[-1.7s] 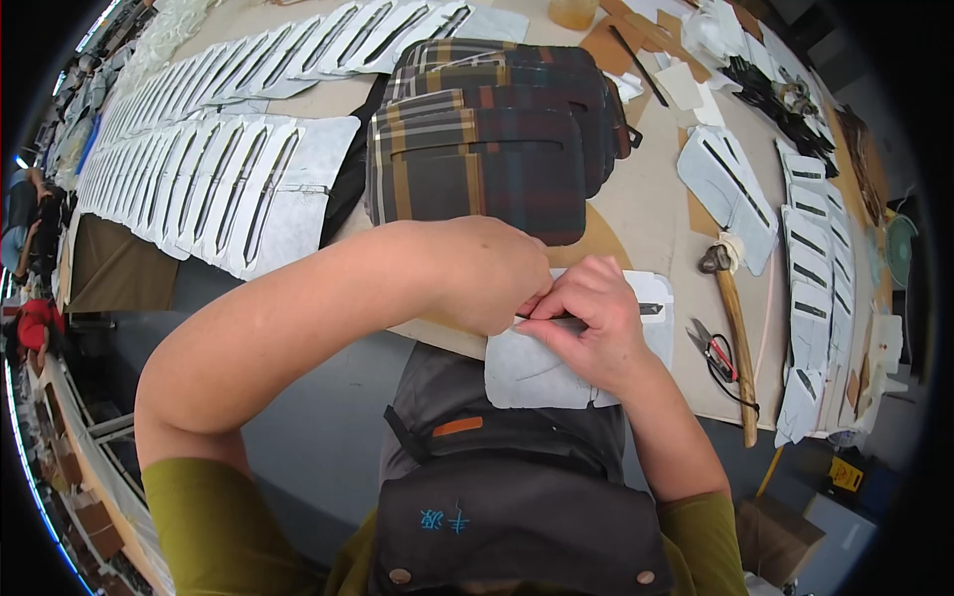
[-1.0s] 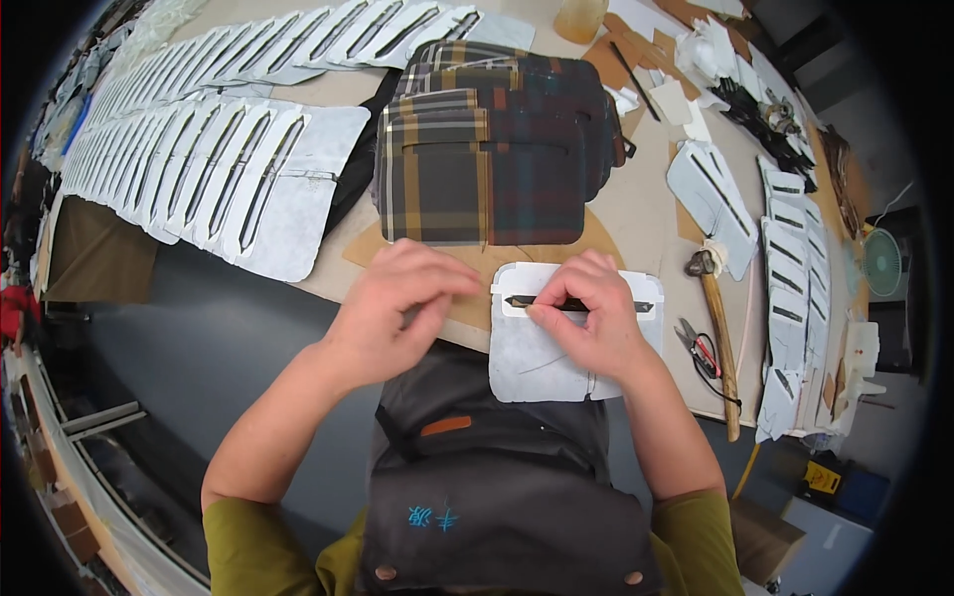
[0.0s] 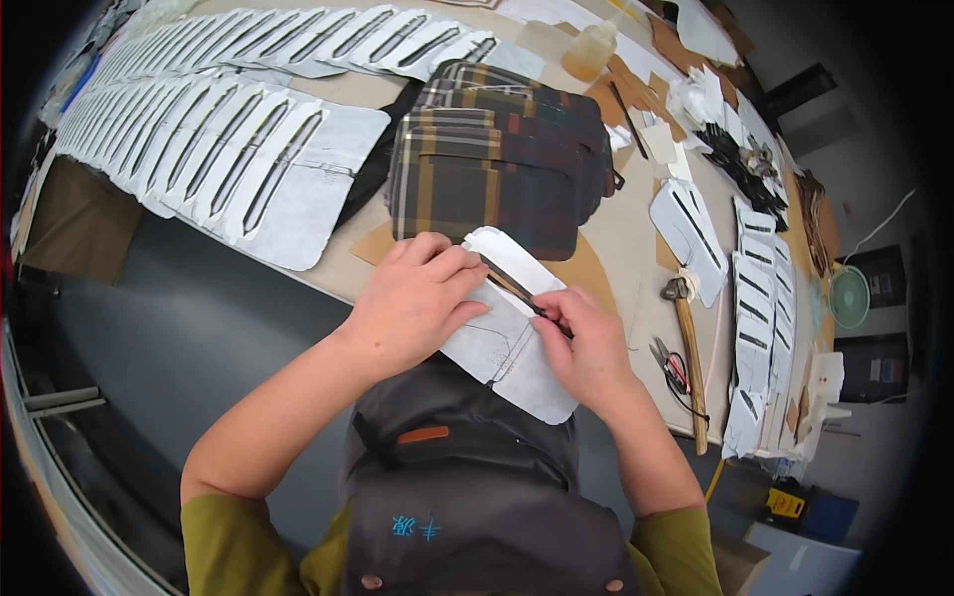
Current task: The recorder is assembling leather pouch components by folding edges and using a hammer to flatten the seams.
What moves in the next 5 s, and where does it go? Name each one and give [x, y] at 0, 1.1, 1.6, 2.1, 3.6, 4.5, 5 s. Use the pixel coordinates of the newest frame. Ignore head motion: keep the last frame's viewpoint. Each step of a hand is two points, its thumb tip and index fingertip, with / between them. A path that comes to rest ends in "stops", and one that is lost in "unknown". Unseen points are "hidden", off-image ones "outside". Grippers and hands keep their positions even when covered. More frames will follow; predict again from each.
white-backed plaid pouch panel with slit: [507, 328] [507, 321] [512, 329] [518, 333] [506, 334] [574, 269] [553, 286]
left hand: [478, 310]/[483, 279] [510, 341]/[521, 319] [502, 343]/[526, 321] [504, 342]/[523, 321] [462, 323]/[461, 282] [517, 221]/[525, 192] [474, 308]/[481, 291]
right hand: [540, 323]/[537, 303] [550, 349]/[535, 324] [564, 359]/[549, 339] [579, 375]/[571, 353] [544, 344]/[524, 316] [599, 322]/[585, 307] [576, 336]/[583, 330]

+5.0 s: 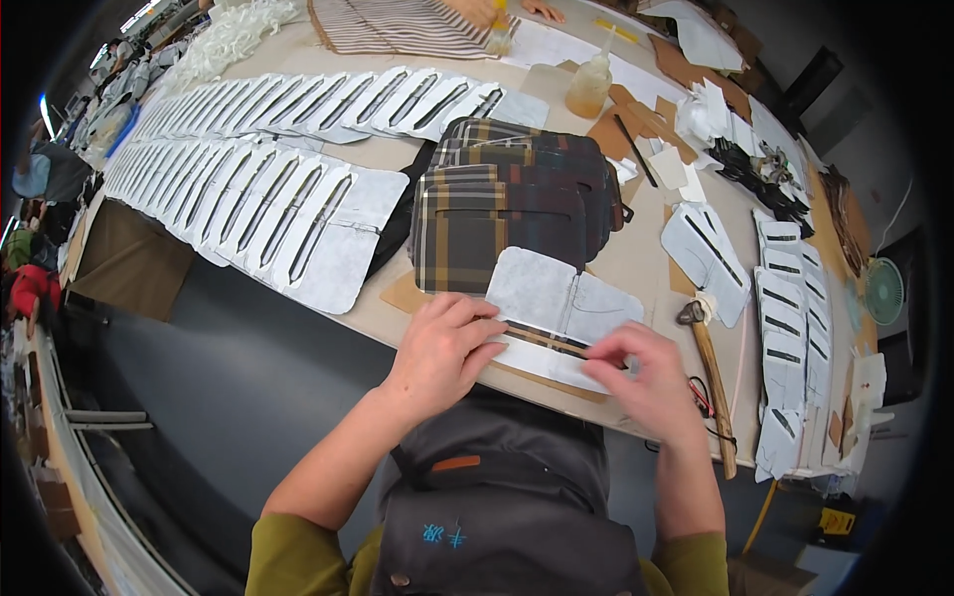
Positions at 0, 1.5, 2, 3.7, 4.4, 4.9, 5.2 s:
white-backed plaid pouch panel with slit: [563, 320] [575, 320] [568, 324] [565, 313] [548, 326] stops
left hand: [492, 344]/[498, 329] [520, 359]/[506, 341] [523, 363]/[519, 344] [549, 354]/[544, 346] [530, 376]/[539, 350] [523, 389]/[524, 376] [525, 389]/[523, 375]
right hand: [586, 366]/[595, 360] [538, 356]/[524, 351] [553, 370]/[566, 360] [569, 366]/[556, 356] [562, 377]/[555, 362] [572, 395]/[555, 375] [555, 393]/[537, 368]

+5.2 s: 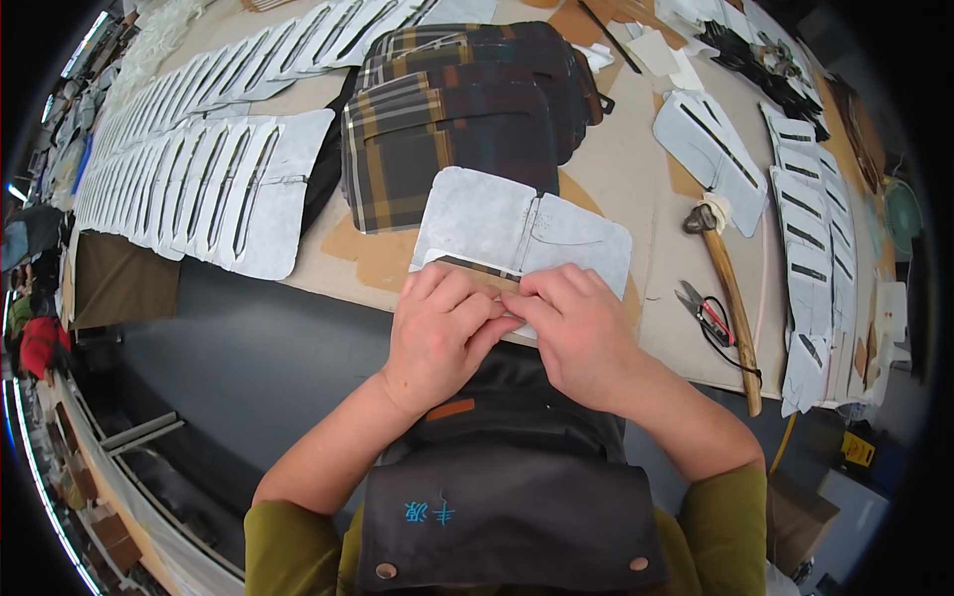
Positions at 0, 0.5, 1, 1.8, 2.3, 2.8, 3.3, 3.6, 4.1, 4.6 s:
white-backed plaid pouch panel with slit: [522, 255] [526, 264] [530, 265] [508, 270] [497, 264] [500, 260] [507, 260] [502, 261] [495, 263] [498, 253]
wooden-handled hammer with cloth-wrapped head: [732, 288] [732, 288] [732, 288] [745, 268] [639, 325] [626, 321] [628, 312] [624, 318] [729, 248] [729, 276]
left hand: [506, 325]/[499, 310] [507, 323]/[521, 305] [499, 322]/[513, 304] [462, 304]/[461, 276] [462, 307]/[460, 280] [462, 308]/[458, 256] [460, 309]/[459, 255] [467, 306]/[452, 251] [474, 311]/[453, 273] [451, 303]/[439, 282]
right hand: [541, 327]/[514, 301] [575, 340]/[554, 319] [600, 347]/[583, 325] [736, 272]/[740, 265] [608, 331]/[619, 342] [597, 322]/[624, 330] [598, 311]/[628, 318] [591, 320]/[624, 323] [715, 257]/[726, 262] [480, 300]/[470, 266]

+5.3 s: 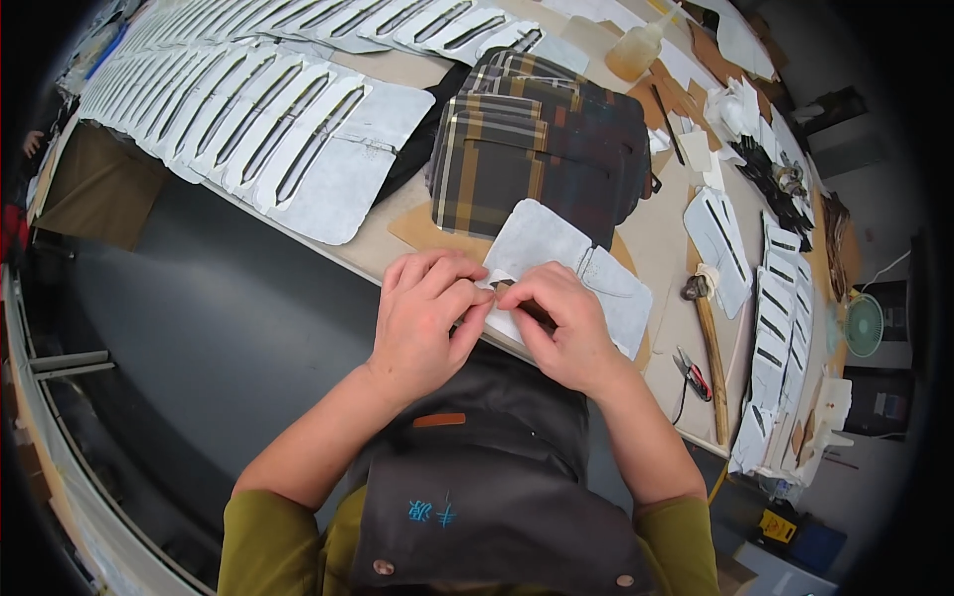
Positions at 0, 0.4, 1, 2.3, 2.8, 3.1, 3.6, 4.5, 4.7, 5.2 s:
white-backed plaid pouch panel with slit: [569, 274] [560, 303] [528, 196] [513, 183] stops
white-backed plaid pouch panel with slit: [717, 249] [717, 249] [717, 249] [569, 259] [765, 354] [664, 299] [564, 313] [545, 313] [535, 309] [531, 302]
small stack of white slit panels: [727, 216] [727, 216] [727, 216] [548, 181] [610, 199] [675, 204] stops
left hand: [479, 306]/[482, 298] [472, 336]/[492, 310] [511, 163]/[508, 155] [515, 217]/[533, 210] [616, 182]/[607, 165] [626, 144]/[591, 87] [564, 359]/[583, 341] [577, 357]/[595, 327] [585, 359]/[592, 340] [573, 353]/[580, 342]
right hand: [519, 316]/[511, 302] [584, 402]/[596, 344] [711, 280]/[729, 252] [534, 286]/[529, 276] [790, 396]/[793, 367] [678, 362]/[678, 333] [596, 294]/[613, 272] [595, 281]/[596, 297] [588, 264]/[588, 277] [611, 356]/[601, 343]

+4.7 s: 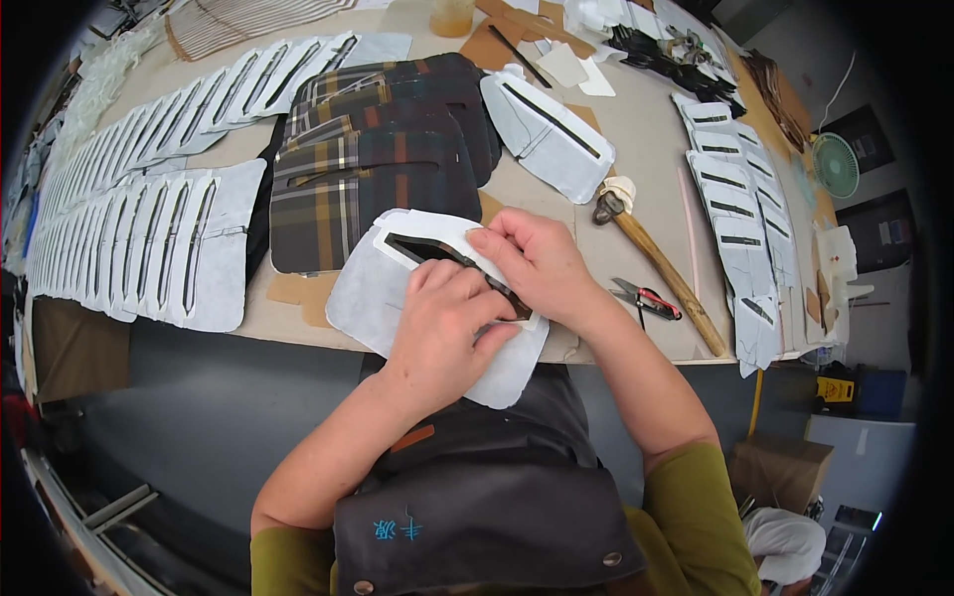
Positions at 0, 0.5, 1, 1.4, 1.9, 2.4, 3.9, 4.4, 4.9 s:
white-backed plaid pouch panel with slit: [440, 307] [430, 303] [430, 300] [432, 305] [466, 319] [484, 318] [476, 324] [470, 313] [461, 312]
left hand: [511, 336]/[509, 314] [498, 333]/[495, 322] [494, 331]/[493, 320] [489, 323]/[485, 309] [491, 310]/[481, 296] [438, 324]/[429, 290] [369, 313]/[399, 306] [412, 300]/[412, 270] [416, 316]/[407, 295]
right hand: [472, 240]/[485, 251] [537, 323]/[520, 313] [542, 309]/[529, 317] [550, 327]/[544, 325] [536, 319]/[529, 294] [445, 317]/[444, 305] [450, 312]/[452, 309] [439, 287]/[436, 284] [489, 302]/[477, 284]

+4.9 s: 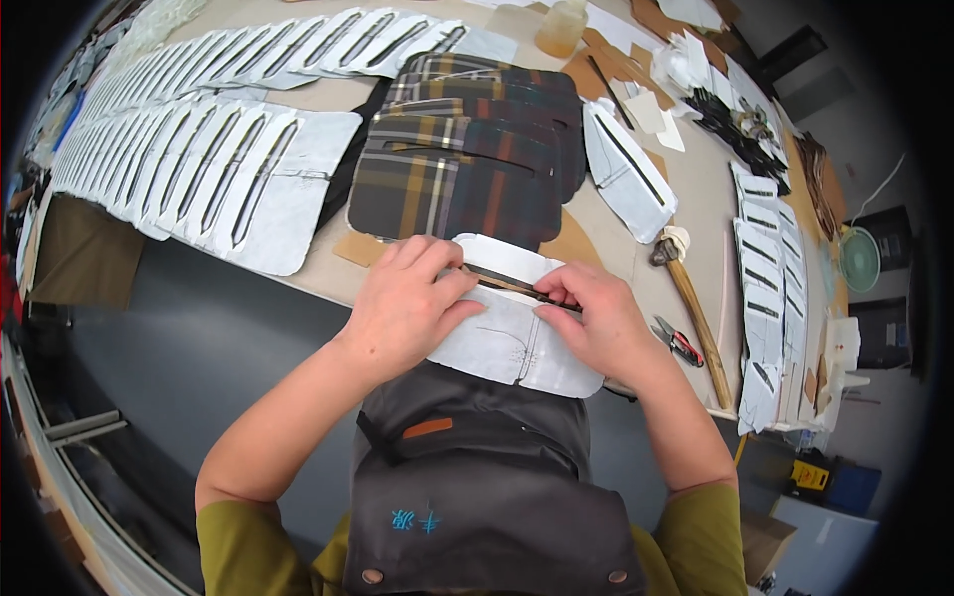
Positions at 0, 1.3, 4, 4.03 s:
white-backed plaid pouch panel with slit: [514, 314] [523, 318] [543, 264] [546, 269]
left hand: [473, 308]/[472, 285] [518, 335]/[530, 305] [479, 315]/[480, 292] [479, 316]/[478, 291]
right hand: [542, 311]/[536, 291] [554, 332]/[542, 315] [532, 316]/[543, 295] [529, 322]/[539, 299]

